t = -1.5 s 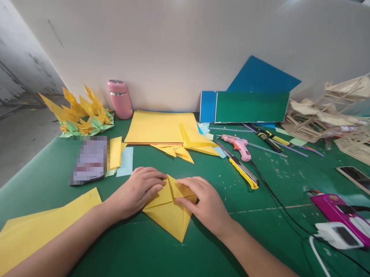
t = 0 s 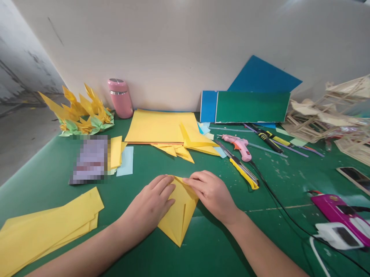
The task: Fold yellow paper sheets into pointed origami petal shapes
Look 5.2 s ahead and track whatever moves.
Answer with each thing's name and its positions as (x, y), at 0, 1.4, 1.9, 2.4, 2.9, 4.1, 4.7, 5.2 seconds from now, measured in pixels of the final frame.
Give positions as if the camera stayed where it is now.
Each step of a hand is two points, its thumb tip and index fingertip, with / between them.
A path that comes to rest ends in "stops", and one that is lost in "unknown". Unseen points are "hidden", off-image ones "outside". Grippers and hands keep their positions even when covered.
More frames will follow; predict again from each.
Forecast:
left hand: (173, 195)/(176, 190) (172, 193)/(179, 183) (170, 193)/(180, 183) (170, 193)/(180, 184) (169, 192)/(180, 185) (170, 195)/(173, 184) (173, 199)/(175, 184) (158, 182)/(161, 176)
right hand: (191, 181)/(181, 180) (191, 184)/(181, 188) (198, 182)/(185, 186) (200, 178)/(183, 182) (189, 181)/(186, 180) (182, 192)/(178, 192) (188, 191)/(174, 189) (188, 192)/(175, 194)

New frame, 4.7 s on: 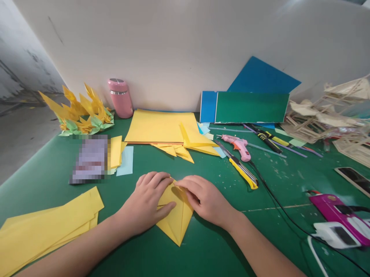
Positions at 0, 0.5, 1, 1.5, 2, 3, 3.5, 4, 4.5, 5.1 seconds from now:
left hand: (172, 199)/(175, 183) (158, 181)/(161, 175) (156, 179)/(153, 170) (160, 187)/(161, 184) (157, 185)/(162, 191) (163, 190)/(163, 201) (163, 189)/(162, 201) (158, 188)/(169, 193) (161, 189)/(162, 193) (164, 187)/(166, 186)

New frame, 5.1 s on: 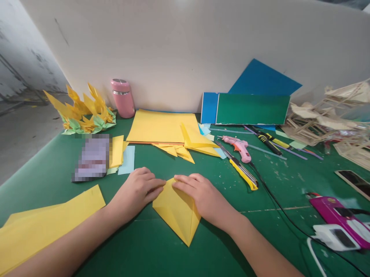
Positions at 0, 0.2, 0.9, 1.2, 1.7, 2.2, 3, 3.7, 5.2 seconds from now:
yellow origami paper: (177, 209) (178, 210) (180, 209) (181, 209) (183, 209) (173, 187) (170, 194) (169, 194) (169, 187)
left hand: (165, 186)/(166, 186) (162, 185)/(157, 189) (169, 194)/(168, 198) (168, 206)/(166, 200) (167, 202)/(169, 206) (160, 178)/(162, 180) (148, 189)/(159, 198) (173, 218)/(163, 198) (164, 205)/(162, 195)
right hand: (192, 192)/(171, 185) (194, 192)/(172, 186) (193, 188)/(176, 177) (193, 189)/(175, 175) (191, 184)/(189, 159) (185, 182)/(178, 177) (194, 187)/(177, 191) (187, 192)/(174, 190) (175, 202)/(172, 191)

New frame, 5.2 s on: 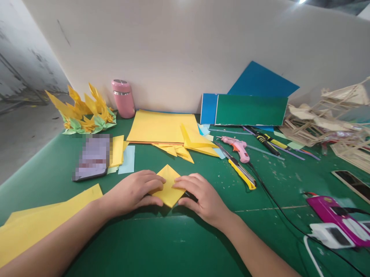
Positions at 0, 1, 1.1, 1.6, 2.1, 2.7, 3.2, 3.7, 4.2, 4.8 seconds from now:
yellow origami paper: (168, 186) (169, 182) (169, 182) (170, 183) (169, 183) (170, 186) (172, 195) (188, 190) stops
left hand: (164, 204)/(161, 194) (154, 181)/(151, 188) (153, 180)/(151, 189) (148, 186)/(167, 183) (148, 181)/(166, 179) (156, 186)/(164, 172) (158, 191)/(170, 168) (169, 186)/(166, 179) (166, 182)/(163, 185) (170, 186)/(163, 179)
right hand: (175, 200)/(171, 190) (187, 182)/(176, 182) (187, 181)/(177, 181) (184, 181)/(178, 183) (183, 182)/(178, 182) (179, 186)/(176, 179) (182, 191)/(175, 183) (188, 174)/(190, 181) (189, 174)/(191, 182) (191, 173)/(193, 181)

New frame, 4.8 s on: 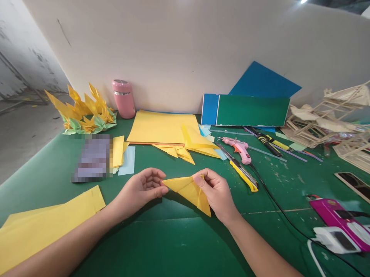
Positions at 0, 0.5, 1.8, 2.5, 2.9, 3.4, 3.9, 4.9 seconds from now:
yellow origami paper: (191, 192) (190, 193) (173, 185) (172, 190) (168, 183) (165, 181) (174, 190) (172, 191)
left hand: (171, 189)/(164, 181) (172, 185)/(163, 191) (161, 183)/(168, 189) (165, 191)/(174, 180) (164, 185)/(170, 173) (162, 184)/(167, 173) (163, 189)/(169, 189) (164, 187)/(164, 186)
right hand: (192, 175)/(194, 183) (191, 176)/(193, 184) (185, 182)/(180, 175) (188, 180)/(185, 173) (189, 179)/(187, 174) (196, 177)/(196, 176) (185, 187)/(179, 181) (183, 187)/(179, 185)

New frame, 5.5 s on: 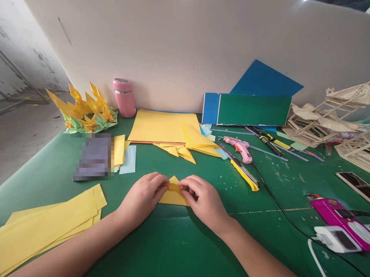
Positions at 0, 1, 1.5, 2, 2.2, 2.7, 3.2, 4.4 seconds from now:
yellow origami paper: (173, 193) (174, 193) (174, 193) (174, 193) (174, 193) (171, 192) (178, 187) (187, 164)
left hand: (165, 184)/(168, 187) (168, 196)/(167, 205) (166, 199)/(170, 206) (160, 197)/(172, 207) (159, 198)/(172, 207) (153, 191)/(158, 201) (181, 172)/(192, 166) (182, 148)/(190, 152)
right hand: (185, 187)/(177, 189) (182, 192)/(176, 198) (185, 192)/(176, 198) (186, 190)/(176, 193) (192, 190)/(180, 195) (177, 203)/(169, 199) (181, 195)/(176, 193) (194, 175)/(185, 169)

